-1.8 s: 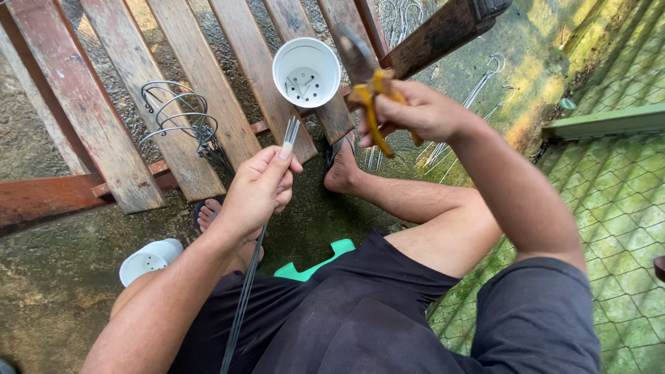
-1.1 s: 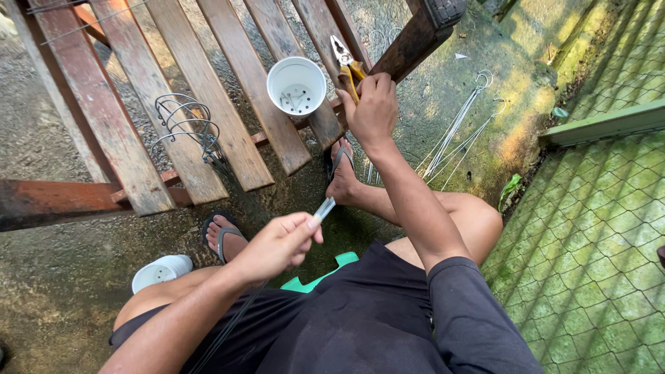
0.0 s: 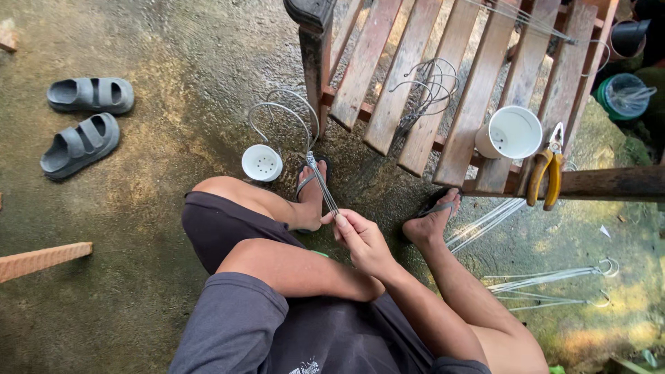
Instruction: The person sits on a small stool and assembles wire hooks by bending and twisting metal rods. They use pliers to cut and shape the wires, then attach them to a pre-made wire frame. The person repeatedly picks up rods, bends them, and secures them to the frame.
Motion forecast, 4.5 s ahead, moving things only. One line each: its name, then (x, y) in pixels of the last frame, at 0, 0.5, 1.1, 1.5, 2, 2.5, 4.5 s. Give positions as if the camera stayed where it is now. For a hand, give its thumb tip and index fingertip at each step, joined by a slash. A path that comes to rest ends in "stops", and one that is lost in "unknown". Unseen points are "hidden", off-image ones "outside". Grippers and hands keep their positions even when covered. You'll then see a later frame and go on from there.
wire pot hanger with hook: (326, 195) (368, 195) (353, 205) (339, 215) (345, 222) (261, 176) (583, 20)
wire pot hanger with hook: (329, 197) (371, 199) (364, 213) (356, 222) (410, 225) (634, 347) (582, 295)
left hand: (374, 299)/(372, 294) (356, 248)/(358, 244) (346, 203)/(352, 192) (344, 216)/(347, 211) (350, 225)/(353, 217) (210, 168)/(243, 150) outside
right hand: (339, 220)/(324, 223) (381, 217)/(374, 210) (372, 223)/(372, 207) (357, 238)/(357, 227) (405, 227)/(400, 226) (648, 353)/(654, 337) (555, 291)/(567, 275)

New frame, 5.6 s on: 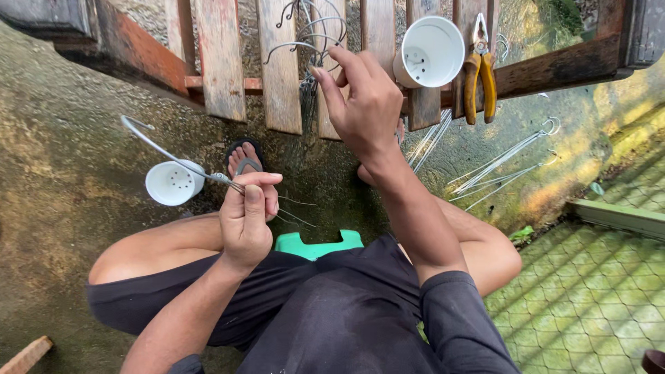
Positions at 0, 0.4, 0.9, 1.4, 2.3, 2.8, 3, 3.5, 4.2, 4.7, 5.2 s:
wire pot hanger with hook: (237, 187) (240, 184) (243, 181) (241, 184) (240, 185) (242, 183) (244, 183) (191, 169) (344, 242) (389, 131) (392, 131)
left hand: (254, 190)/(275, 180) (255, 187)/(278, 180) (259, 183)/(278, 177) (256, 186)/(277, 180) (255, 186)/(274, 179) (257, 185)/(276, 178) (260, 187)/(277, 179) (198, 193)/(223, 159) (354, 184)/(360, 165) (387, 158)/(383, 154) (393, 152)/(387, 148)
right hand: (321, 69)/(332, 55) (322, 61)/(330, 55) (328, 68)/(330, 68) (318, 97)/(346, 72) (316, 70)/(326, 71) (324, 79)/(334, 77) (333, 98)/(339, 99) (302, 229)/(296, 214) (557, 246)/(552, 244) (512, 181)/(511, 190) (511, 176)/(520, 193)

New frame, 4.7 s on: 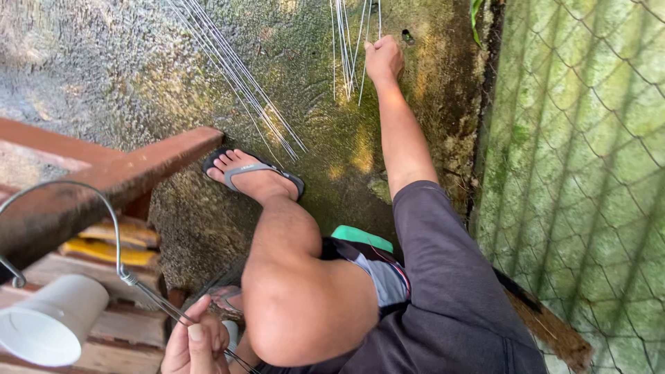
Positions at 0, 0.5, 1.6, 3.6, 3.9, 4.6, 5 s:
wire pot hanger with hook: (171, 310) (183, 282) outside hidden outside outside outside
silver wire pot hanger: (370, 26) (369, 13) (326, 60) outside outside (403, 62) (338, 47)
left hand: (198, 330)/(204, 305) (204, 297)/(209, 276) outside unknown
right hand: (358, 26)/(373, 32) (354, 13)/(389, 9) (378, 170)/(372, 164) outside outside (387, 68)/(402, 60) (361, 6)/outside

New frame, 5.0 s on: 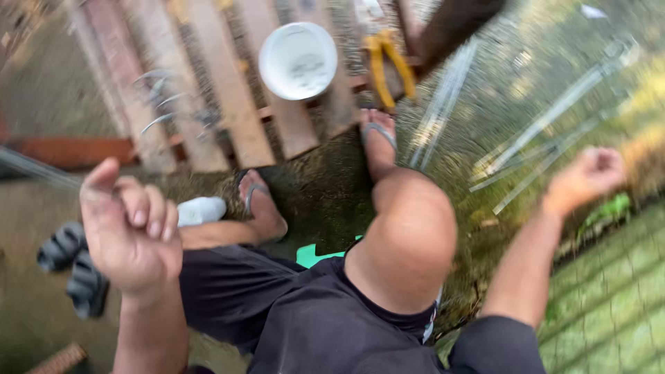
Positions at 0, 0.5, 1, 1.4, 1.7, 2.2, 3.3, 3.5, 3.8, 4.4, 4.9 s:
wire pot hanger with hook: (68, 179) (79, 156) (140, 134) (139, 146) (130, 141) (152, 158) (70, 164) (2, 180) (31, 183) (9, 194) (24, 182)
dark wire pot hanger: (206, 125) (206, 125) (218, 130) (218, 135) (221, 134) (223, 158) (172, 124) (136, 131) (175, 142) (179, 150) (164, 156)
left hand: (95, 201)/(117, 183) (106, 144)/(116, 139) (164, 129)/(164, 119) (161, 134)/(162, 124) (159, 143)/(162, 135) (182, 177)/(186, 166) (128, 166)/(124, 144) (77, 166)/(80, 142) (74, 160)/(89, 136) (70, 169)/(68, 124) (86, 162)/(99, 139)
right hand: (615, 135)/(629, 135) (240, 161)/(237, 151) (178, 109)/(151, 94) (175, 98)/(156, 93) (173, 95)/(158, 93) (190, 125)/(143, 113) (69, 170)/(58, 115) (145, 192)/(134, 164) (199, 188)/(186, 178) (208, 183)/(199, 180) (192, 213)/(188, 194)

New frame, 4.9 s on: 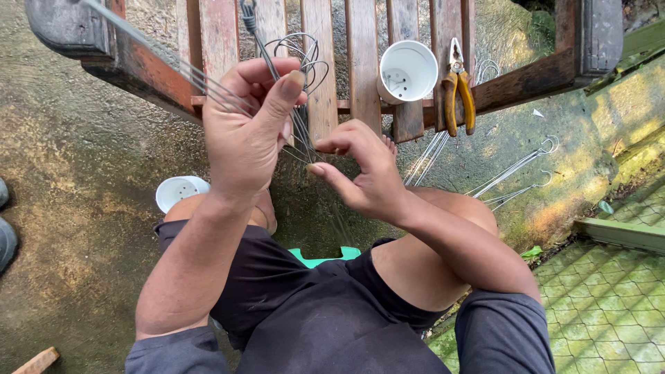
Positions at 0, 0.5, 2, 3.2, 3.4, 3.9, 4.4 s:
wire pot hanger with hook: (203, 83) (214, 81) (187, 106) (184, 100) (184, 99) (202, 108) (194, 111)
dark wire pot hanger: (291, 109) (295, 116) (279, 127) (278, 124) (277, 125) (285, 121) (280, 126)
left hand: (288, 85)/(289, 70) (291, 85)/(285, 82) (238, 74)/(256, 73) (229, 64)/(243, 79) (229, 63)/(244, 80) (263, 80)/(258, 71) (247, 78)/(251, 72)
right hand: (315, 168)/(324, 148) (310, 161)/(321, 151) (322, 149)/(313, 146) (310, 164)/(313, 157) (309, 167)/(312, 159) (316, 154)/(321, 153) (312, 165)/(313, 160)

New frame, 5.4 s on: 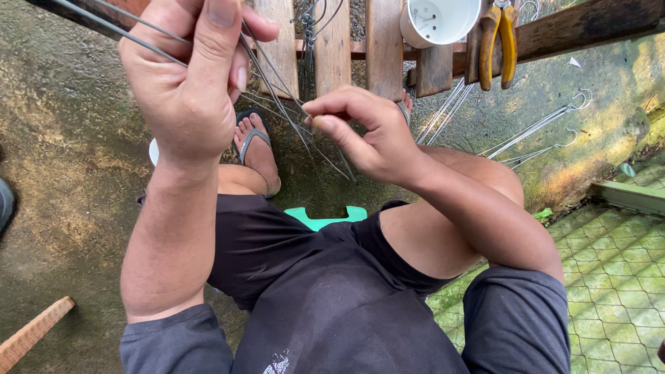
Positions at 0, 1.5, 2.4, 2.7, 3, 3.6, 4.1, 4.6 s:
wire pot hanger with hook: (161, 47) (170, 38) (188, 46) (227, 41) (221, 39) (227, 47) (209, 49) (171, 49)
dark wire pot hanger: (275, 78) (274, 79) (299, 45) (314, 53) (339, 42) (318, 83) (307, 75) (284, 70)
left hand: (216, 2)/(249, 27) outside/(250, 17) (253, 17)/outside (281, 30)/(298, 3) (270, 23)/outside (281, 29)/(295, 27) (250, 15)/(280, 15) (211, 1)/(221, 15)
right hand: (323, 119)/(316, 110) (311, 133)/(316, 112) (320, 108)/(322, 95) (334, 101)/(336, 91) (353, 82)/(352, 76) (334, 116)/(327, 110) (336, 109)/(332, 113) (321, 114)/(329, 101)

